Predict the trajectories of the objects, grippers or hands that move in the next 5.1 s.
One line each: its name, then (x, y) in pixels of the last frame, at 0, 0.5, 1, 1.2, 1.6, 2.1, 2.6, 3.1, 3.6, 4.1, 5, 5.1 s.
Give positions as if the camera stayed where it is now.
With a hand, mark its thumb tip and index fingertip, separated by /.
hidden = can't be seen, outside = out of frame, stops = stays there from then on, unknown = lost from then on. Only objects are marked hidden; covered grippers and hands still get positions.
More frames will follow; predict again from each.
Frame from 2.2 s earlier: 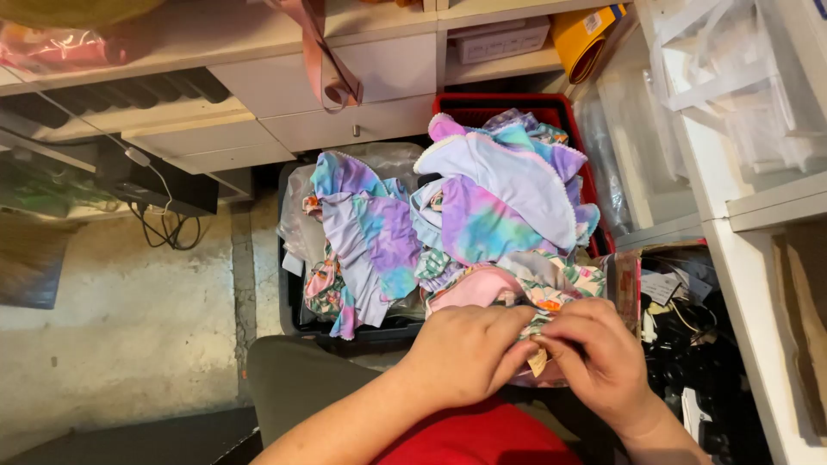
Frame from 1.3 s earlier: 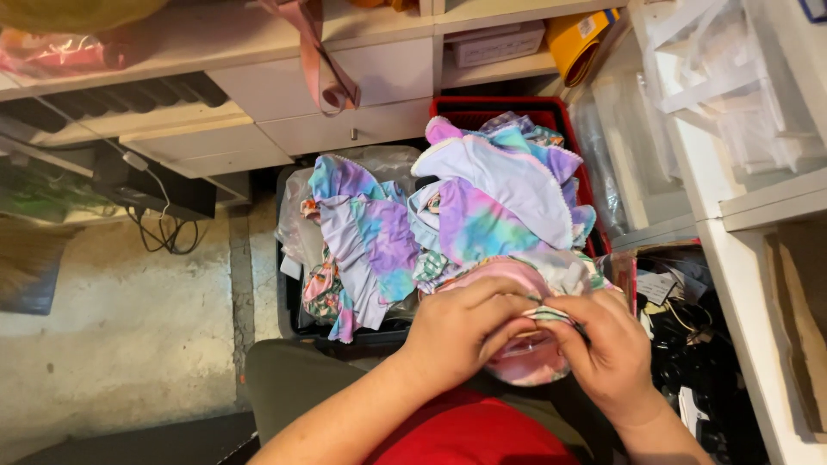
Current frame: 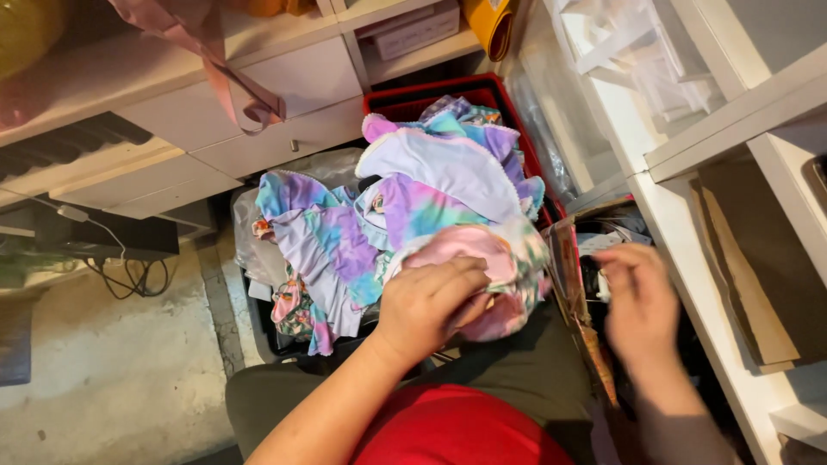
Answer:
floral swimsuit with pink lining: (485, 274) (517, 286) (508, 309) (504, 324) (506, 326) (506, 331) (501, 298) (503, 166) (471, 184) stops
black security tag: hidden hidden (551, 272) (542, 277) (528, 282) (507, 285) (479, 295) (483, 201) hidden hidden hidden hidden
tie-dye ruffled swim bottom: (329, 262) (329, 262) (329, 262) (329, 262) (329, 262) (329, 262) (329, 262) (329, 262) (308, 282) (311, 306) (289, 305) (288, 302)
left hand: (487, 289)/(480, 274) (527, 290)/(523, 275) (522, 312)/(534, 289) (514, 303)/(511, 285) (507, 305)/(506, 284) (487, 297)/(484, 271) (461, 314)/(457, 289) (417, 180)/(421, 147) (311, 340)/(314, 318) (296, 366)/(301, 356) (273, 343)/(235, 331) (301, 345)/(271, 322)
right hand: (610, 265)/(597, 258) (594, 294)/(590, 270) (553, 290)/(559, 267) (549, 294)/(552, 273) (538, 301)/(535, 282) (522, 306)/(515, 286) (518, 318)/(508, 293) (544, 220)/(527, 205) (413, 279)/(389, 229) (326, 353)/(280, 335) (277, 300)/(273, 300) (273, 302)/(266, 302)

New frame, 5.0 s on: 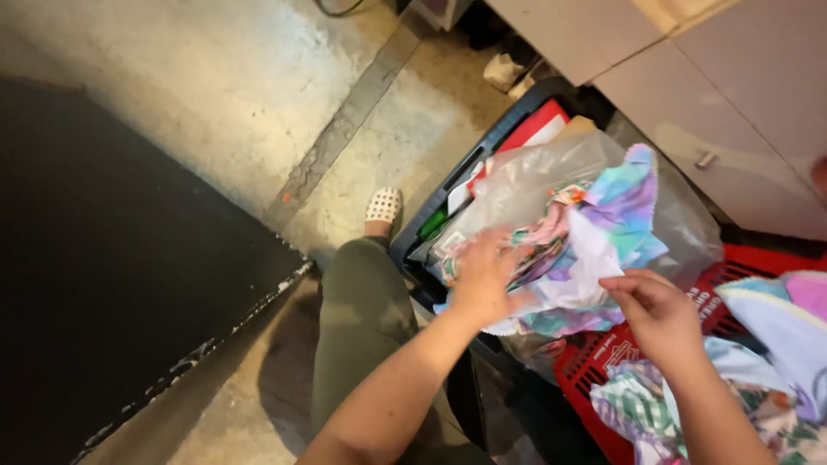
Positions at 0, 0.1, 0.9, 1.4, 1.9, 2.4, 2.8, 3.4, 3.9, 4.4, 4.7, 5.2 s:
tie-dye ruffled swim bottom: (578, 284) (590, 288) outside outside outside outside outside outside outside outside stops
left hand: (533, 297)/(529, 246) (556, 339)/(558, 283) outside outside outside outside outside outside outside outside outside outside
right hand: (615, 296)/(607, 287) (639, 316)/(631, 303) outside outside outside outside outside outside outside outside outside outside

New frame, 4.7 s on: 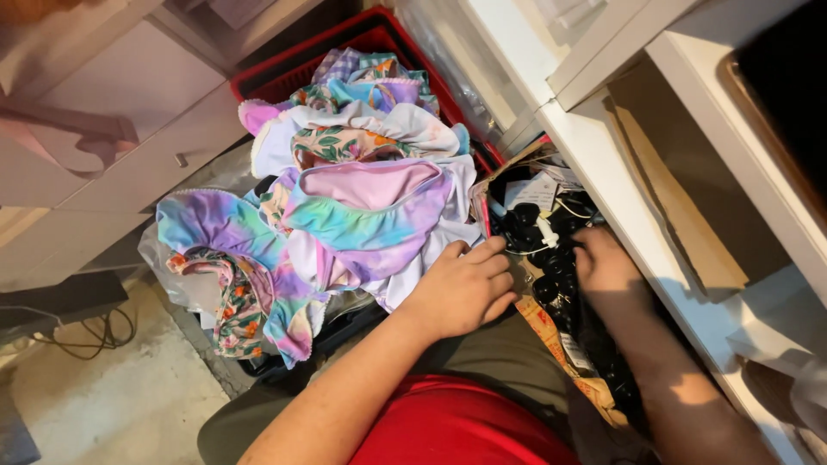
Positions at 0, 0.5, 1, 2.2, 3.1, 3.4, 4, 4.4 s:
tie-dye ruffled swim bottom: (368, 216) (368, 216) (389, 223) (330, 297) (333, 320) (331, 322) (342, 304) (346, 302)
small metal tag pin: hidden hidden (558, 235) (374, 316) (376, 334) (372, 336) (349, 309) (351, 308)
left hand: (516, 294)/(503, 282) (510, 293)/(501, 283) (383, 185)/(382, 163) (314, 321)/(322, 307) (316, 346)/(326, 331) (315, 348)/(324, 331) (316, 319)/(309, 309) (327, 331)/(318, 302)
right hand: (576, 252)/(577, 237) (529, 275)/(535, 275) (556, 248)/(577, 234) (388, 325)/(382, 314) (387, 345)/(381, 335) (383, 346)/(378, 336) (364, 319)/(357, 308) (361, 311)/(357, 301)

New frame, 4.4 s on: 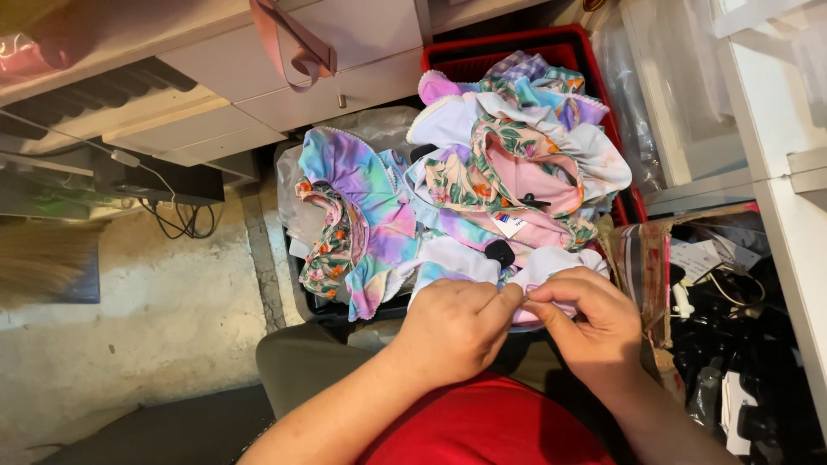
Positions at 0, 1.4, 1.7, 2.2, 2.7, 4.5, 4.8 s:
tie-dye ruffled swim bottom: (530, 294) (442, 323) (432, 309) (423, 286) (426, 279) (580, 328) (563, 284)
tie-dye ruffled swim top: (370, 211) (370, 211) (370, 211) (379, 201) (374, 204) (437, 288) (465, 230)
small metal tag pin: (525, 301) (447, 300) hidden hidden hidden hidden hidden
left hand: (509, 314)/(518, 284) (409, 335)/(409, 306) (388, 306)/(389, 300) (389, 253)/(370, 237) (361, 252)/(360, 256) (199, 344)/(144, 333) (348, 170)/(347, 128)
right hand: (531, 307)/(538, 297) (455, 307)/(453, 296) (445, 316)/(441, 309) (428, 313)/(414, 305) (434, 304)/(427, 297) (613, 255)/(574, 275) (644, 249)/(637, 233)

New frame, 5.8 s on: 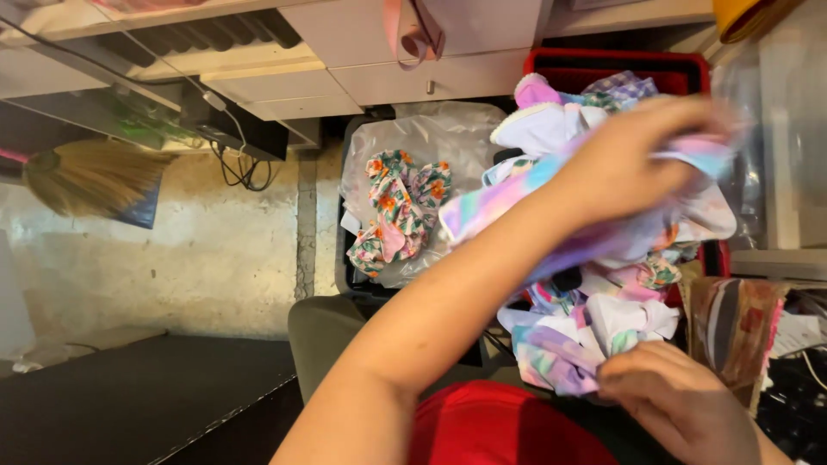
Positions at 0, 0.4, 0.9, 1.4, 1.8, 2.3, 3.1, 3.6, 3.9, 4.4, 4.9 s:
tie-dye ruffled swim bottom: (581, 342) (604, 340) (599, 334) (626, 339) (623, 325) (533, 347) (507, 382) (522, 386) (544, 373) (501, 369) (505, 367)
tie-dye ruffled swim top: (569, 213) (610, 204) (612, 197) (605, 195) (615, 185) (582, 248) (471, 328) (502, 315) (514, 317) (493, 297) (486, 302)
left hand: (668, 176)/(710, 127) (624, 279)/(636, 258) (592, 273)/(594, 250) (662, 226)/(661, 218) (670, 226)/(663, 214) (522, 250)/(534, 263) (452, 355)/(437, 326) (502, 336)/(513, 315) (478, 318)/(490, 314) (504, 329)/(516, 315) (499, 346)/(511, 335)
right hand: (620, 405)/(610, 392) (619, 369)/(618, 358) (616, 355)/(611, 349) (648, 386)/(649, 376) (658, 373)/(652, 356) (568, 361)/(562, 345) (550, 396)/(540, 380) (538, 385)/(536, 370) (581, 376)/(575, 366) (544, 380)/(536, 368) (542, 374)/(536, 364)

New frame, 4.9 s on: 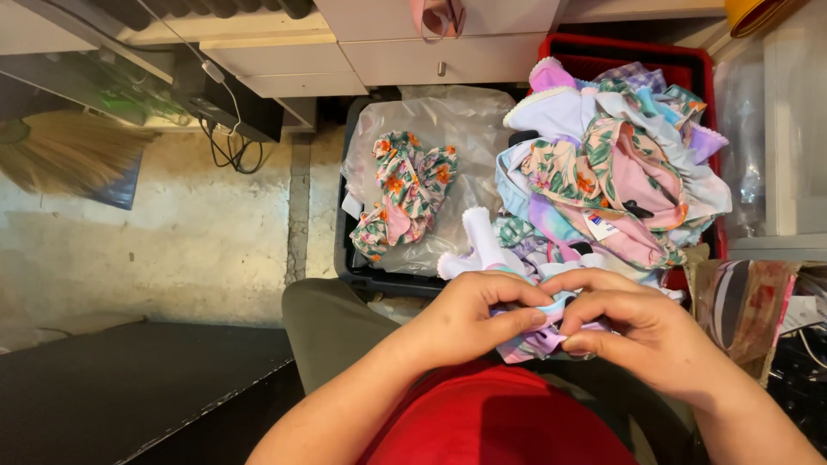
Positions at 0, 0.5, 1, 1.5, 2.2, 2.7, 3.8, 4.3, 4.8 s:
tie-dye ruffled swim bottom: (536, 341) (536, 339) (539, 339) (538, 338) (565, 323) (570, 319) (719, 368) (746, 366) (721, 357)
tie-dye ruffled swim top: (517, 278) (519, 280) (520, 281) (519, 279) (519, 273) (524, 267) (649, 286) (633, 285) (628, 282)
small metal tag pin: hidden hidden hidden hidden hidden hidden hidden (807, 329) (746, 325)
left hand: (532, 321)/(544, 310) (533, 324)/(536, 312) (534, 325)/(539, 316) (535, 325)/(538, 315) (549, 320)/(555, 293) (548, 318)/(564, 281) (675, 345)/(693, 330) (780, 348)/(786, 323) (725, 338)/(737, 316)
right hand: (573, 348)/(568, 339) (575, 347)/(572, 340) (577, 344)/(573, 338) (576, 342)/(570, 333) (576, 318)/(575, 303) (578, 303)/(583, 280) (766, 366)/(775, 339) (781, 336)/(792, 314) (749, 328)/(760, 305)

